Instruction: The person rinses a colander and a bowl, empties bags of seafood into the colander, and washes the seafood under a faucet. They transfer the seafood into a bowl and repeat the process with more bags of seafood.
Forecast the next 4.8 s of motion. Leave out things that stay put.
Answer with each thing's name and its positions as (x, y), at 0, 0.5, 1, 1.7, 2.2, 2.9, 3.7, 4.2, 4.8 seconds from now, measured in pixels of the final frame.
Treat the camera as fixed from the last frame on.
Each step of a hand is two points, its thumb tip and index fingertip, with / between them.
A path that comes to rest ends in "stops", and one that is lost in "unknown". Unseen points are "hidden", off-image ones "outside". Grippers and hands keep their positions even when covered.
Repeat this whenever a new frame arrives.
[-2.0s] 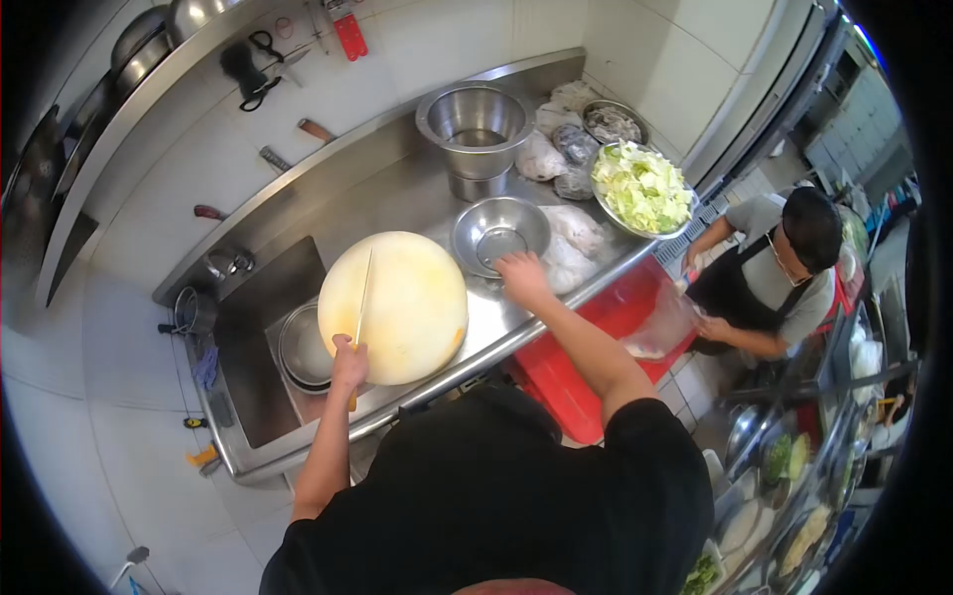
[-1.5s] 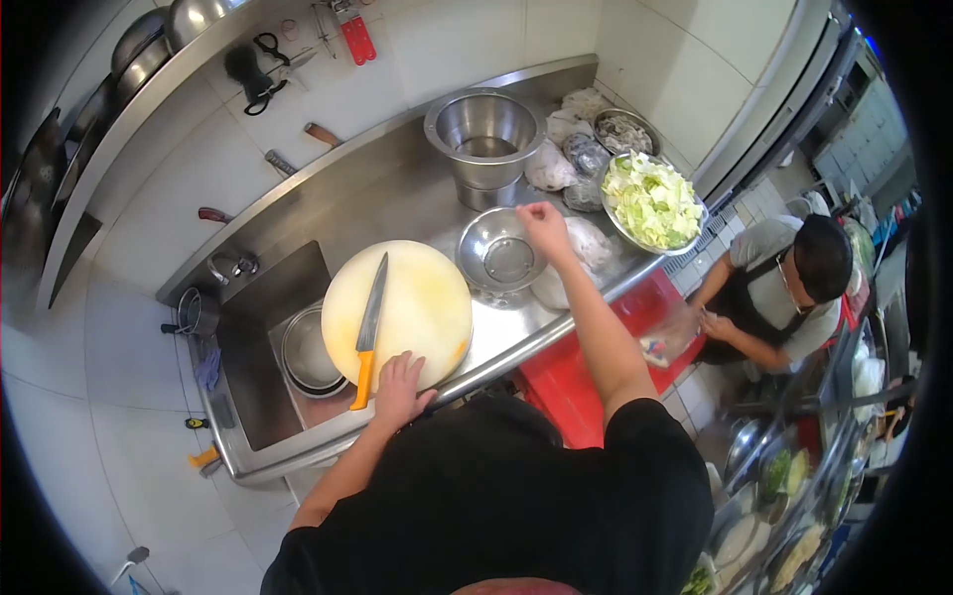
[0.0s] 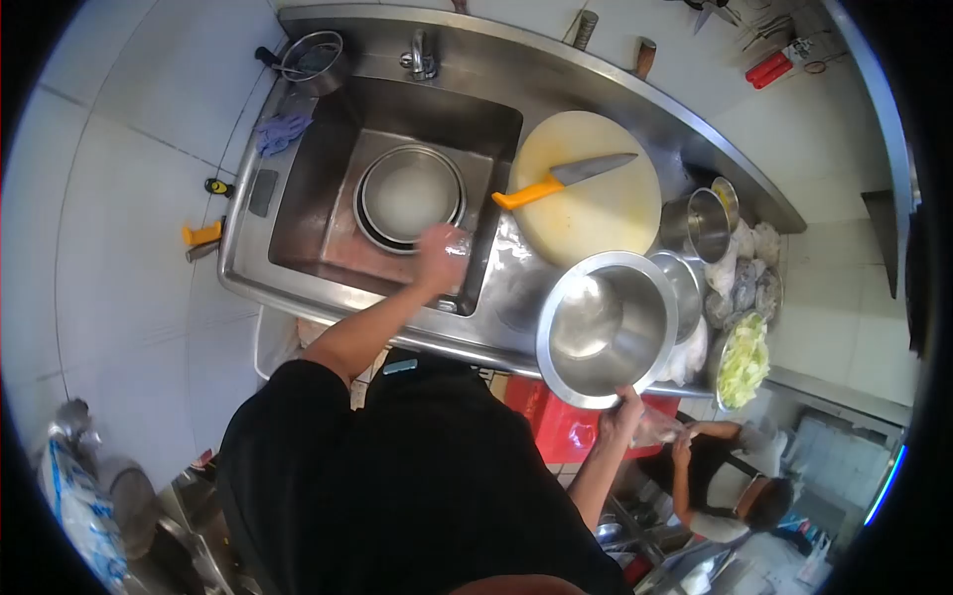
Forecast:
large wide-rimmed steel bowl: (608, 329) (589, 333) (604, 333) stops
fine-mesh steel colander: (410, 193) (410, 193) (391, 198) (329, 185) (347, 183) (389, 199) (395, 188) stops
curved steel faucet: (421, 54) (421, 54) (421, 54) (421, 54) (421, 54) (421, 54) (410, 61) (417, 44) (389, 38)
left hand: (465, 253)/(459, 236) (379, 216)/(380, 218) (366, 180)/(367, 175) (268, 228)/(266, 216) (304, 239)/(299, 232) (363, 238)/(361, 240) (405, 62)/(401, 64) (395, 35)/(428, 50) (387, 99)/(379, 107)
right hand: (618, 389)/(622, 372) (599, 390)/(603, 379) (613, 387)/(609, 384) (642, 401)/(657, 399) (526, 384)/(526, 380) (502, 331)/(503, 333) (504, 335)/(507, 337) (505, 334)/(507, 337) (456, 254)/(459, 266)

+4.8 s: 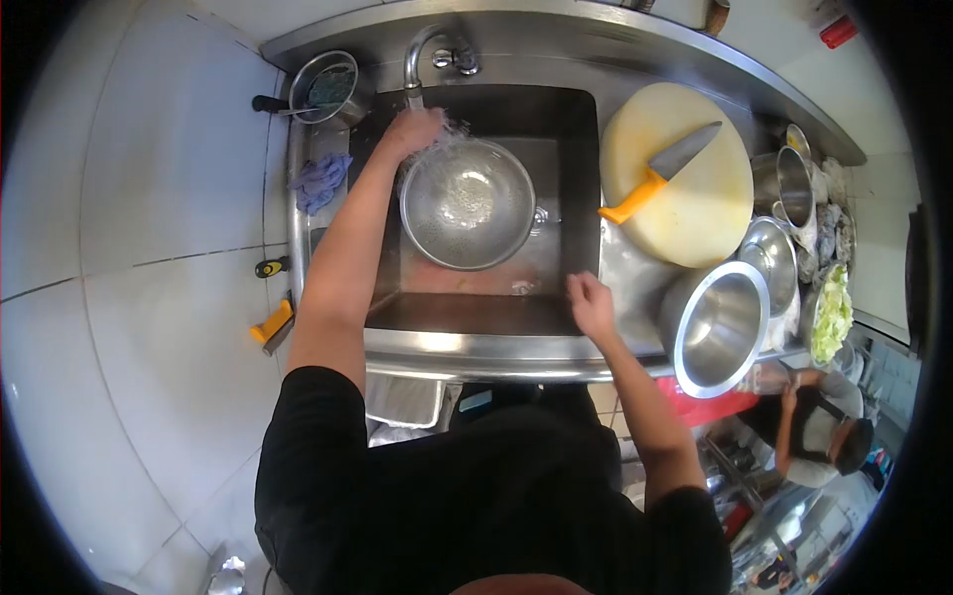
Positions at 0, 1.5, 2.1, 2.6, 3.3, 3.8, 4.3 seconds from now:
fine-mesh steel colander: (468, 202) (481, 189) (508, 239) (463, 217) (481, 217) stops
left hand: (441, 115)/(431, 124) (426, 199)/(422, 201) (437, 253)/(459, 228) (446, 262)/(444, 259) (446, 248)/(445, 246) (422, 162)/(419, 157) (421, 79)/(421, 83)
right hand: (572, 280)/(576, 289) (600, 311)/(595, 304) (648, 366)/(644, 358) (652, 440)/(647, 437) (721, 425)/(721, 423) (811, 310)/(812, 305) (763, 385)/(764, 381)

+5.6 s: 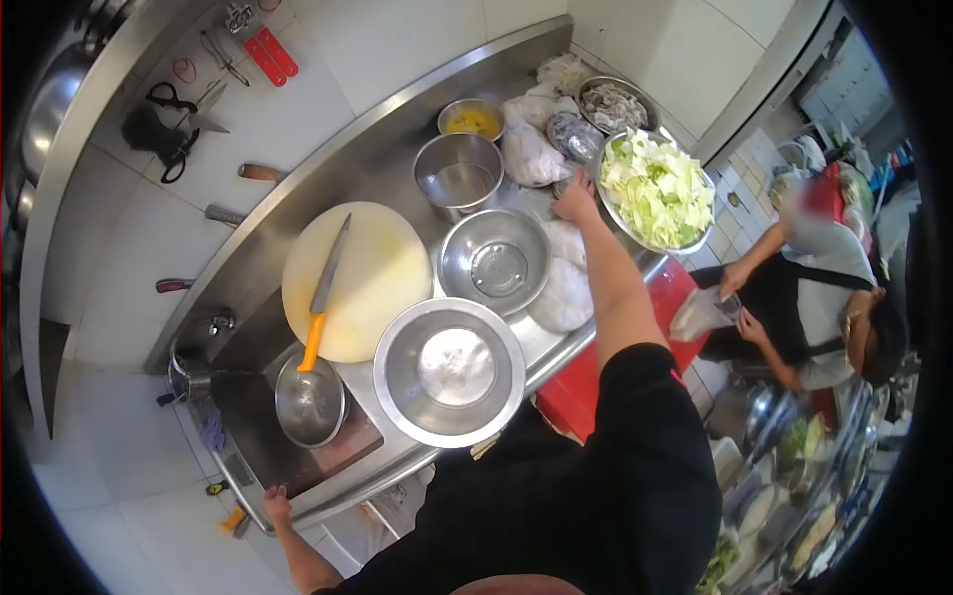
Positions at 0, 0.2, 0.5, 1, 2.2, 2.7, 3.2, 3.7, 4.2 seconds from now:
clear plastic seafood bag: (566, 184) (561, 187) (555, 194) (364, 340) (254, 462) (275, 460) (258, 455) (274, 471) (291, 435)
left hand: (283, 484)/(278, 483) (284, 496)/(282, 495) (268, 455)/(267, 450) (314, 369)/(285, 331) (255, 451)/(259, 450) (277, 459)/(280, 455) (259, 465)/(254, 452) (266, 481)/(263, 479) (269, 429)/(283, 424)
right hand: (558, 198)/(581, 171) (552, 201)/(578, 178) (556, 168)/(564, 166) (319, 333)/(314, 327) (245, 445)/(245, 443) (265, 438)/(267, 437) (259, 453)/(261, 454) (284, 473)/(285, 460) (278, 425)/(286, 414)

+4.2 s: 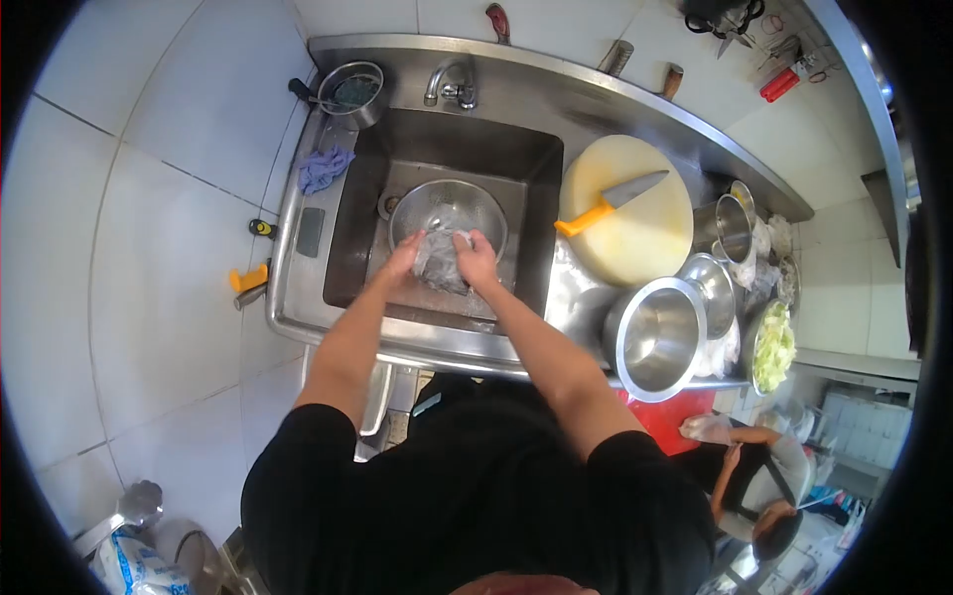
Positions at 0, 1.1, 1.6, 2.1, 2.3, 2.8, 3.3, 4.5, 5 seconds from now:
clear plastic seafood bag: (441, 259) (452, 213) (463, 199) (459, 202) (457, 199) (468, 200) hidden hidden hidden
left hand: (423, 232)/(429, 239) (422, 213)/(420, 207) (437, 185)/(432, 183) (436, 183)/(429, 189) (421, 185)/(418, 189) (430, 219)/(429, 205) (254, 345)/(250, 336) (462, 377)/(455, 371) (537, 376)/(529, 375)
right hand: (455, 241)/(465, 238) (491, 212)/(487, 210) (509, 195)/(503, 187) (497, 191)/(492, 180) (505, 197)/(500, 184) (434, 221)/(427, 209) (537, 282)/(533, 272) (788, 275)/(780, 270) (763, 273)/(762, 278)

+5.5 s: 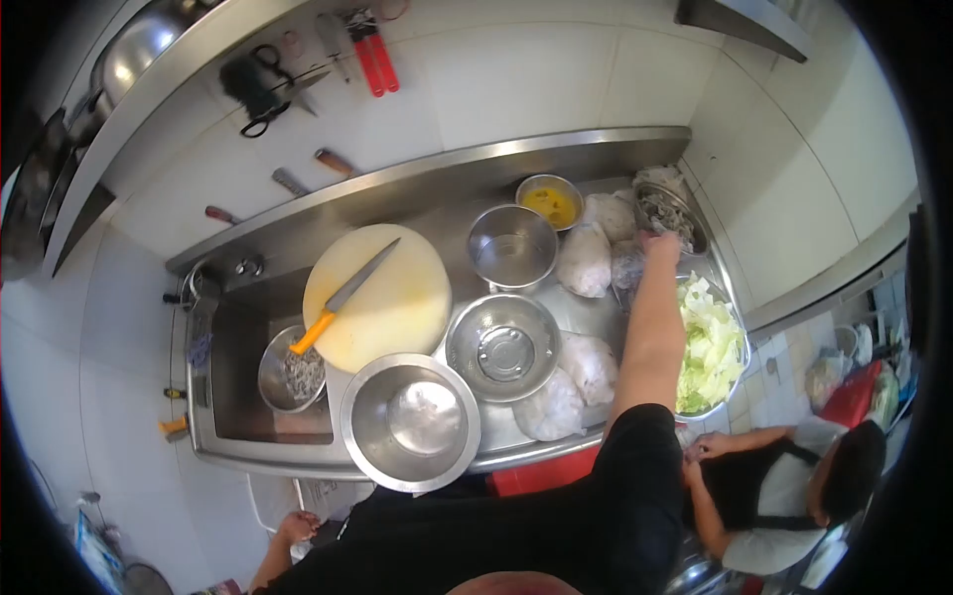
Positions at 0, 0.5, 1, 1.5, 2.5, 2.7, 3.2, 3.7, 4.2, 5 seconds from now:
perforated steel colander: (669, 217) (632, 218) (295, 335) (255, 365) (230, 343) (236, 345) (214, 421) (164, 432) (237, 397) (381, 292)
left hand: (313, 519)/(317, 516) (277, 466)/(280, 464) (206, 382)/(217, 363) (245, 392)/(241, 380) (231, 428)/(232, 424) (223, 423)/(231, 419) (208, 453)/(204, 438) (169, 461)/(158, 451) (215, 421)/(218, 412) (307, 354)/(323, 349)
right hand: (645, 238)/(662, 240) (647, 265)/(647, 256) (310, 365)/(311, 353) (261, 366)/(264, 364) (229, 351)/(226, 350) (238, 353)/(234, 348) (218, 408)/(209, 382) (244, 381)/(254, 356) (306, 438)/(309, 429) (347, 495)/(344, 489)

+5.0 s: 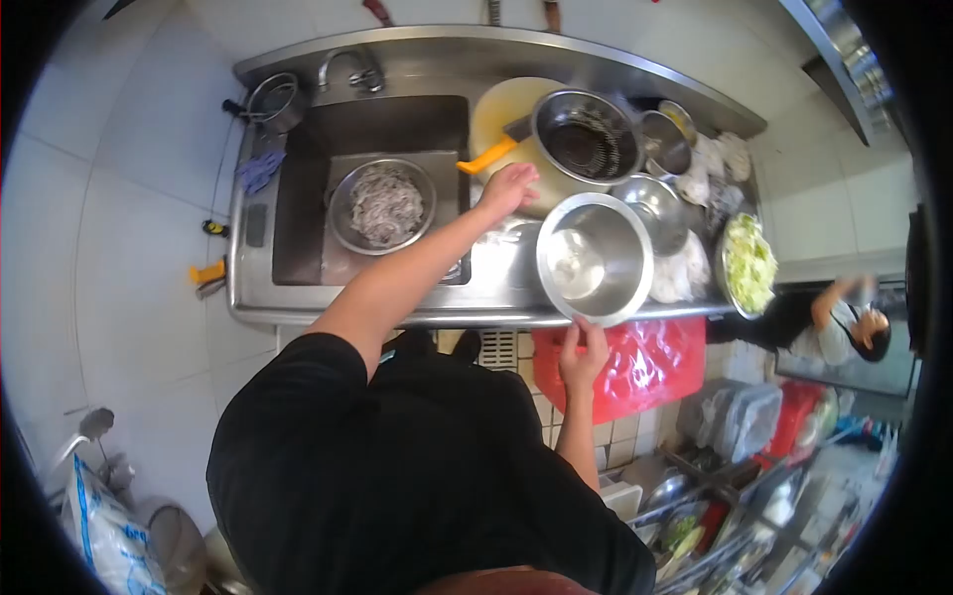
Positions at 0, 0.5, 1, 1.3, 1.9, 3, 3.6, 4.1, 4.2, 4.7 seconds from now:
fine-mesh steel colander: (383, 205) (383, 205) (383, 205) (383, 205) (386, 213) (362, 189) stops
left hand: (529, 172)/(529, 173) (343, 165)/(338, 161) (358, 82)/(358, 76) (356, 81)/(343, 93) (351, 231)/(351, 236) (317, 197)/(310, 203) (364, 147)/(356, 148) (371, 186)/(364, 171) (369, 178)/(364, 170) (374, 194)/(383, 167)
right hand: (573, 324)/(574, 317) (485, 279)/(491, 292) stops

